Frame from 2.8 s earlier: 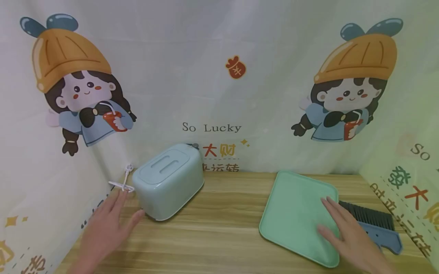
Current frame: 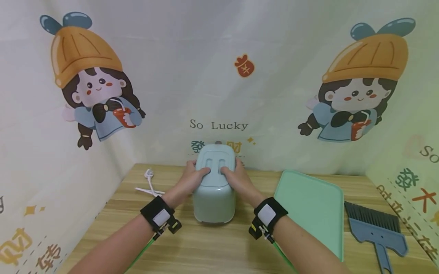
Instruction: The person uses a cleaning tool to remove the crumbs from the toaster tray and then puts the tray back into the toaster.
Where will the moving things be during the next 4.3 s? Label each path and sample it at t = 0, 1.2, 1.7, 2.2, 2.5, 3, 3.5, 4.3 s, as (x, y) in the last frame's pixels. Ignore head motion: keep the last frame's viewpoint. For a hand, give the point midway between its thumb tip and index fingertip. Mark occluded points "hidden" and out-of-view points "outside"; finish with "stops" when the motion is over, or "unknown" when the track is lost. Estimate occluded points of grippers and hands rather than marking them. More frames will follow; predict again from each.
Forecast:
mint green toaster: (215, 183) (233, 184) stops
left hand: (200, 162) (216, 162) (215, 161) (217, 157) (225, 162) stops
right hand: (223, 159) (244, 162) (246, 209) (239, 212) (238, 211) (234, 209) stops

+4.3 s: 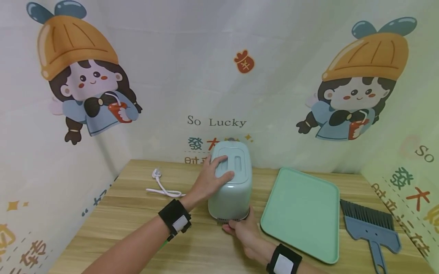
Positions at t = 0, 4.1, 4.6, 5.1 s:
left hand: (224, 162) (224, 162) (224, 162) (207, 166)

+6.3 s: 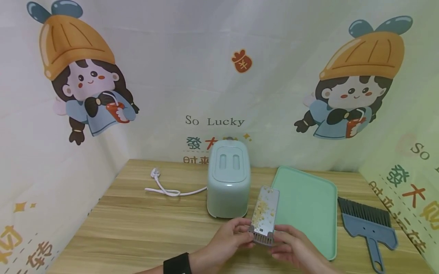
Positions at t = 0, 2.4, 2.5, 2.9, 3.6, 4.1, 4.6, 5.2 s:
metal crumb tray: (264, 216) (264, 214) (264, 214) (263, 213) (266, 216) (272, 218) (284, 230) (275, 227)
blue hand brush: (368, 227) (368, 227) (370, 224) (374, 217) (381, 206) (327, 191) (287, 201) (297, 201)
left hand: (246, 222) (244, 219) (243, 218) (242, 218) (242, 216) (249, 211) stops
right hand: (268, 220) (354, 242) unknown

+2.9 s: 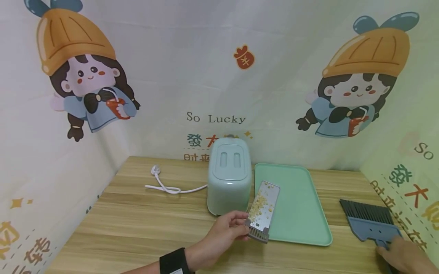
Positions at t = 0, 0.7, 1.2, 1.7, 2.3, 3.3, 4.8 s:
metal crumb tray: (263, 211) (266, 214) (272, 216) (283, 228) (275, 225) (271, 225) (279, 223)
blue hand brush: (375, 217) (382, 205) (327, 190) (287, 199) (297, 200) (291, 200) (288, 187)
left hand: (242, 216) (242, 213) (249, 209) stops

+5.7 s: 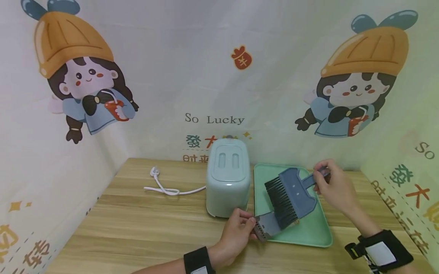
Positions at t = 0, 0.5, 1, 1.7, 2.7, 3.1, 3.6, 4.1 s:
metal crumb tray: (273, 224) (270, 225) (263, 228) (274, 218) (272, 217) stops
blue hand brush: (296, 195) (293, 204) (284, 202) (300, 185) (313, 182) (307, 182) (308, 182) (308, 179)
right hand: (300, 169) (298, 174) (293, 170) (311, 162) (325, 162) (320, 164) stops

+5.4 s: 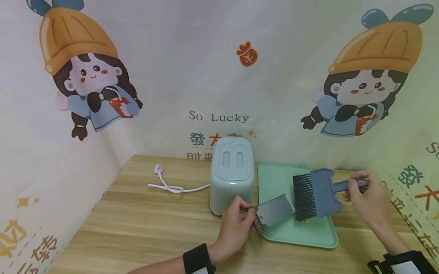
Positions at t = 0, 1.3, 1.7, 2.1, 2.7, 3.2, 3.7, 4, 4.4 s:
blue hand brush: (323, 193) (317, 183) (320, 191) (302, 199) (310, 180) (320, 180) (317, 185) (319, 187) (319, 194)
right hand: (335, 173) (330, 168) (329, 173) (315, 176) (326, 163) (337, 168) (331, 171) (329, 173) (329, 174)

